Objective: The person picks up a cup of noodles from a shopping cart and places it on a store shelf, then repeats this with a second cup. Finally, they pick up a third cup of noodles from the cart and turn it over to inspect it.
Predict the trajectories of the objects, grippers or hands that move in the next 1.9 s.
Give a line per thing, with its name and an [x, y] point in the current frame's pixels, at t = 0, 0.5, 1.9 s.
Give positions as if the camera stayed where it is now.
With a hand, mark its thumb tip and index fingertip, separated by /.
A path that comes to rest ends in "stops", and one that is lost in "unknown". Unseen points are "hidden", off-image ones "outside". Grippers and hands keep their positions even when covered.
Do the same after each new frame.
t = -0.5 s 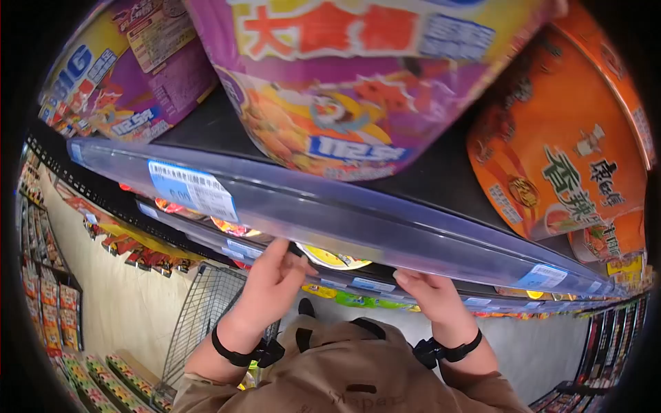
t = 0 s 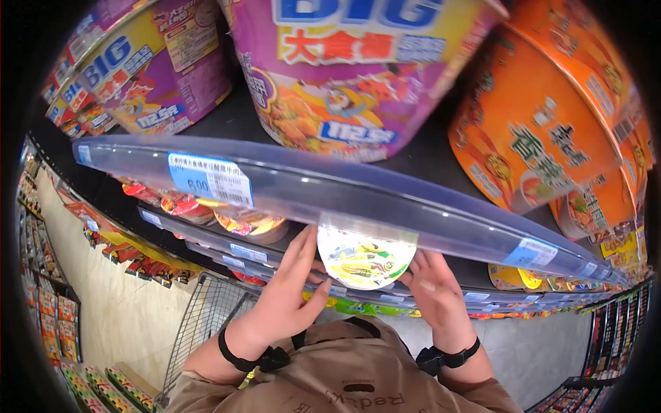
green and yellow noodle cup: [366, 251] [397, 317] outside
left hand: [323, 286]/[314, 231] [368, 357]/[347, 322] outside
right hand: [426, 287]/[409, 235] [463, 342]/[434, 294] outside

